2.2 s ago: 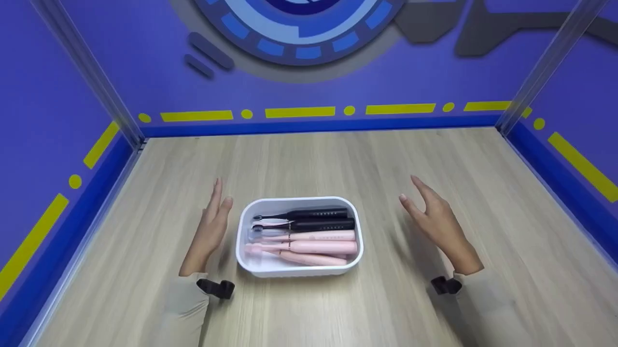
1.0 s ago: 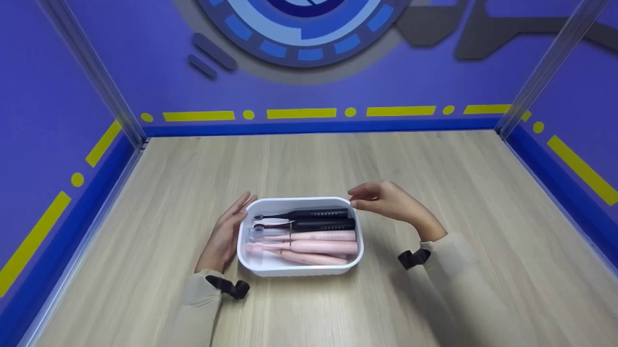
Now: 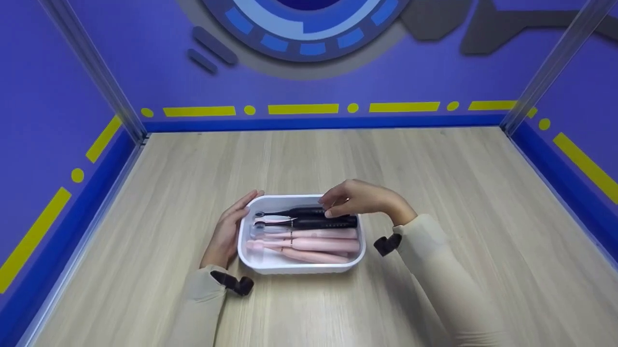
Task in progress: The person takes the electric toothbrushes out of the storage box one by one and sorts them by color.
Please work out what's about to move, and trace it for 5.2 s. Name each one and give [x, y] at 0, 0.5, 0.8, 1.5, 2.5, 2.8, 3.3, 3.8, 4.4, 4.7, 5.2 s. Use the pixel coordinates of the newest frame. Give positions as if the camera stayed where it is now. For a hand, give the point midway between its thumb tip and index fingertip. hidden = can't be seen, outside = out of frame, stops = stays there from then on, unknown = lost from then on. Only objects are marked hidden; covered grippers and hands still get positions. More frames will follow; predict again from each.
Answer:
right hand: [327, 214] [317, 219] [311, 222] [310, 228] [316, 228] stops

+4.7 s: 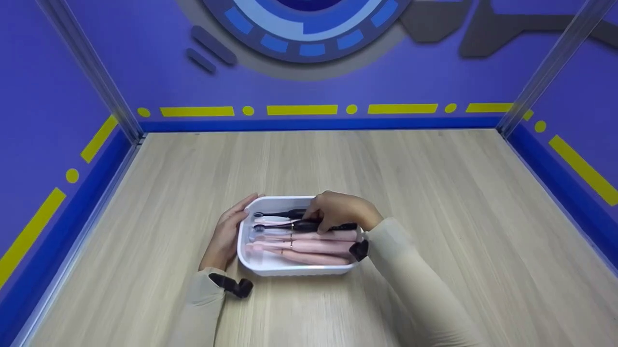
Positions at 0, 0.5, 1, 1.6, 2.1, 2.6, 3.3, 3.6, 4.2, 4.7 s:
black electric toothbrush with gold ring: [309, 226] [310, 224] [311, 222] [311, 217] [314, 211] [321, 200] [333, 181] [340, 174] [363, 164] [372, 164]
right hand: [317, 230] [317, 230] [317, 227] [318, 222] [321, 217] [325, 207] [338, 190] [346, 183] [365, 172] [374, 172]

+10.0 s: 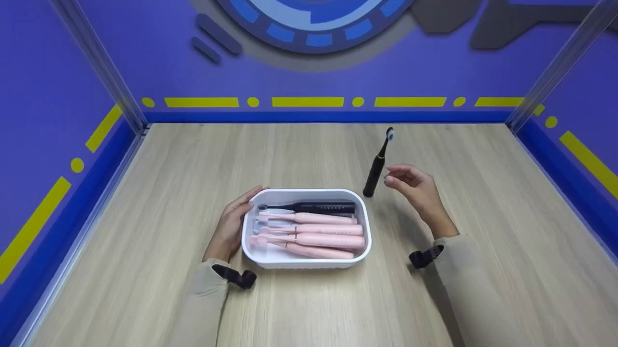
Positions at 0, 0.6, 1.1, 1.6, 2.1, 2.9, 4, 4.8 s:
right hand: [391, 180] [379, 180] [363, 184] [348, 188] [339, 197] [325, 216] [311, 236] [313, 242]

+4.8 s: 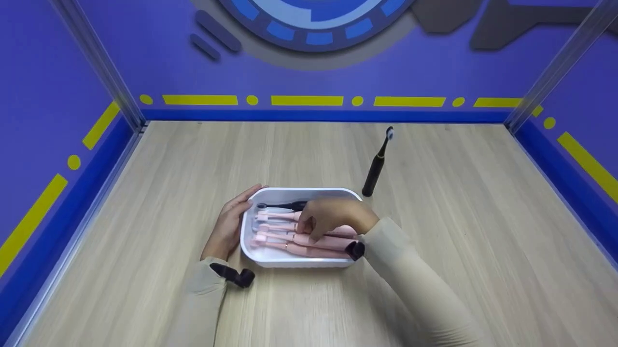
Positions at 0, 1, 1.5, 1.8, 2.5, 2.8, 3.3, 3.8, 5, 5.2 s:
pink electric toothbrush: [309, 240] [308, 240] [308, 241] [309, 241] [308, 238] [309, 236] [310, 234] [314, 230] [325, 219] [327, 216]
right hand: [312, 241] [307, 247] [307, 246] [308, 244] [308, 240] [309, 240] [309, 237] [313, 230] [324, 219] [325, 217]

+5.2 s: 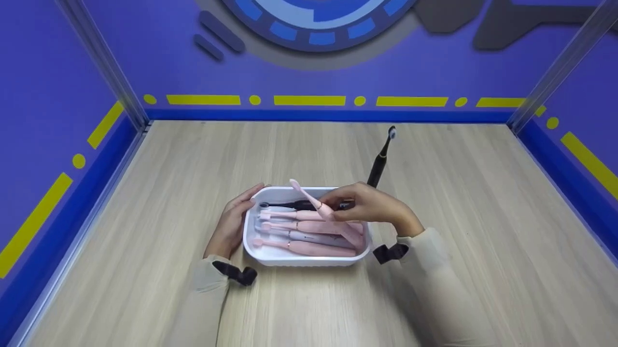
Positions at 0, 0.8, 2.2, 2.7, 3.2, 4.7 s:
pink electric toothbrush: [329, 215] [339, 203] [367, 176] [381, 171] [391, 169] [412, 164]
right hand: [328, 215] [341, 202] [374, 178] [387, 174] [397, 171] [418, 164]

